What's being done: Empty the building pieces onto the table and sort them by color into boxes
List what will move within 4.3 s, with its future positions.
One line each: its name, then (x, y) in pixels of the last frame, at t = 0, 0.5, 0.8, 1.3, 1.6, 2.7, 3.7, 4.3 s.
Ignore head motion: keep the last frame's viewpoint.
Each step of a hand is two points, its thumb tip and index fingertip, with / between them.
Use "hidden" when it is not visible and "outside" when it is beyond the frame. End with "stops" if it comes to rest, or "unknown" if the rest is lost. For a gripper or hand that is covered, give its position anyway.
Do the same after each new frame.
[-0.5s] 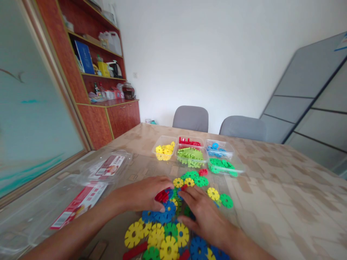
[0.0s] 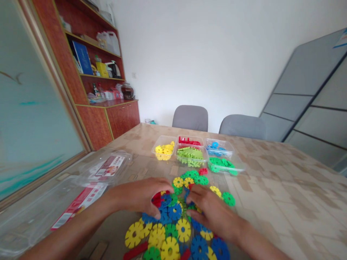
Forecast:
bunch of blue snowflake discs: hidden hidden hidden hidden (193, 203) (199, 213) (212, 249) (197, 246)
left hand: (163, 215)/(173, 196) (162, 212)/(168, 202) (160, 207)/(172, 202) (170, 193)/(168, 200) (168, 202)/(169, 208) (172, 220)/(176, 216) (170, 207)/(172, 202) (171, 208)/(173, 205)
right hand: (189, 209)/(188, 205) (203, 210)/(199, 204) (203, 204)/(198, 200) (200, 202)/(200, 204) (194, 203)/(190, 204) (199, 218)/(207, 215) outside/(214, 259) outside/(196, 242)

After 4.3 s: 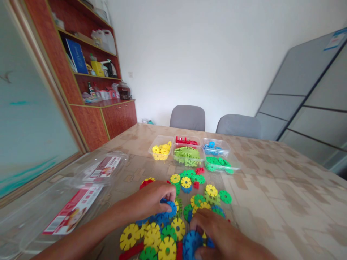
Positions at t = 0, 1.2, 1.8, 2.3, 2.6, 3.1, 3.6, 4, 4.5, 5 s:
bunch of blue snowflake discs: (192, 244) (194, 216) (216, 158) (216, 140) (213, 148) stops
bunch of green snowflake discs: hidden hidden hidden hidden hidden (218, 220) (218, 220) (218, 221) (213, 214) (208, 206)
left hand: (168, 208)/(169, 204) (184, 216)/(184, 210) (182, 194)/(183, 197) (180, 194)/(181, 196) (179, 192)/(180, 195) (165, 182)/(170, 179) (170, 196)/(178, 188) (176, 206)/(186, 202) (180, 220)/(192, 205) (187, 227)/(198, 211)
right hand: (201, 259)/(193, 240) (192, 221)/(191, 214) (216, 159)/(216, 157) (215, 139)/(216, 138) (217, 139)/(217, 137) (217, 176)/(214, 176) (205, 198)/(196, 195) (222, 233)/(212, 216) (218, 204)/(215, 209) (211, 210)/(202, 202)

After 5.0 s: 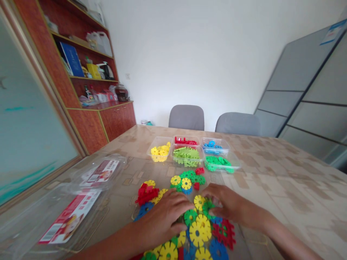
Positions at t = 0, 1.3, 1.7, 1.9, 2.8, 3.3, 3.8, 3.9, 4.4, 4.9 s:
bunch of green snowflake discs: (209, 208) (195, 222) (195, 226) (196, 233) (191, 207) (195, 206) (229, 193) (228, 194) (228, 196) (227, 199)
left hand: (187, 230)/(198, 213) (174, 199)/(183, 189) (174, 197)/(178, 185) (175, 196)/(178, 186) (179, 207)/(187, 198) (186, 220)/(191, 200) (188, 212)/(195, 202) (188, 212)/(194, 202) (184, 213)/(192, 201) (180, 210)/(185, 202)
right hand: (212, 212)/(202, 204) (200, 230)/(192, 218) (199, 242)/(193, 218) (199, 245)/(194, 228) (195, 208)/(189, 202) (198, 205)/(201, 201) (230, 188)/(224, 187) (232, 191)/(226, 189) (233, 200)/(226, 192) (233, 205)/(225, 196)

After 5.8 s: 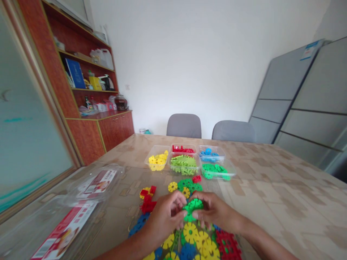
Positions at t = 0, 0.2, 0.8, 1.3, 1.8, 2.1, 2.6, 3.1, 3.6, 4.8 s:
bunch of green snowflake discs: (194, 209) (196, 209) (202, 185) (219, 152) (205, 154) (213, 172) stops
red square lattice piece: (228, 246) (228, 246) (228, 246) (228, 246) (228, 246) (228, 246) (228, 246) (228, 246) (228, 246) (223, 240)
large green snowflake disc: hidden hidden hidden hidden hidden hidden outside (144, 253) (140, 255) (140, 255)
left hand: (186, 213)/(183, 209) (185, 213)/(185, 207) (180, 213)/(186, 208) (179, 215)/(186, 211) (179, 215)/(187, 213) (180, 215)/(188, 215) (151, 168)/(154, 168) (158, 188)/(164, 186) (146, 204)/(153, 189) unknown
right hand: (191, 215)/(192, 211) (191, 217)/(191, 212) (201, 188)/(200, 182) (216, 152)/(219, 153) (204, 154)/(203, 152) (222, 160)/(221, 160) (195, 244)/(186, 239) outside outside (218, 219)/(208, 212)

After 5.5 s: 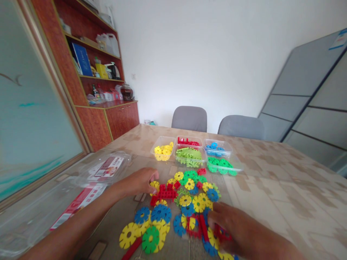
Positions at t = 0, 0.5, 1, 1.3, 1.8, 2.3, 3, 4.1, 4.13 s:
bunch of yellow snowflake discs: (155, 188) (150, 183) (159, 221) (157, 228) (165, 209) (167, 224) (162, 216) (172, 218) (172, 218)
red square lattice piece: (222, 233) (222, 233) hidden hidden hidden hidden (219, 217) (215, 209) (215, 209)
left hand: (152, 190)/(156, 182) (149, 184)/(151, 180) (160, 229)/(166, 223) (152, 236)/(167, 224) (170, 211)/(168, 210) (164, 238)/(178, 218) (163, 218)/(164, 212) (172, 224)/(175, 218) (172, 222)/(176, 218)
right hand: (225, 243)/(214, 235) (221, 236)/(215, 231) (213, 226)/(212, 225) (212, 224)/(211, 226) (217, 237)/(214, 235) (220, 238)/(212, 227) (215, 222)/(216, 224) outside/(224, 256) outside/(224, 255)

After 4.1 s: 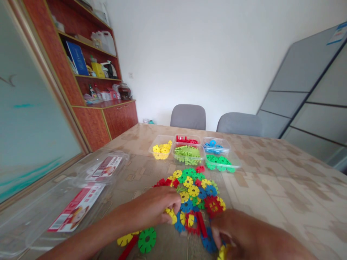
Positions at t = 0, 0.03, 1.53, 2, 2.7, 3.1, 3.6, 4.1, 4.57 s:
bunch of yellow snowflake discs: (171, 215) (171, 215) (177, 205) (168, 163) (162, 149) stops
red square lattice piece: (213, 207) (213, 207) (213, 207) (213, 207) (213, 207) (213, 207) (213, 207) (204, 216) (200, 218)
long red bar piece: (129, 248) (129, 248) (129, 248) (129, 248) (129, 248) (129, 248) (143, 242) (155, 238) (154, 238)
large green snowflake disc: (147, 240) (147, 240) (147, 240) (147, 240) (147, 240) (147, 240) (152, 241) (167, 239) (167, 239)
left hand: (171, 221)/(173, 216) (171, 220)/(174, 215) (172, 207)/(175, 205) (169, 164)/(166, 166) unknown
right hand: (235, 258)/(221, 251) (233, 257)/(221, 250) (188, 226)/(191, 232) (187, 232)/(190, 236) (183, 232)/(187, 234) (184, 236)/(187, 244) outside (203, 201)/(203, 211) (199, 234)/(195, 220)

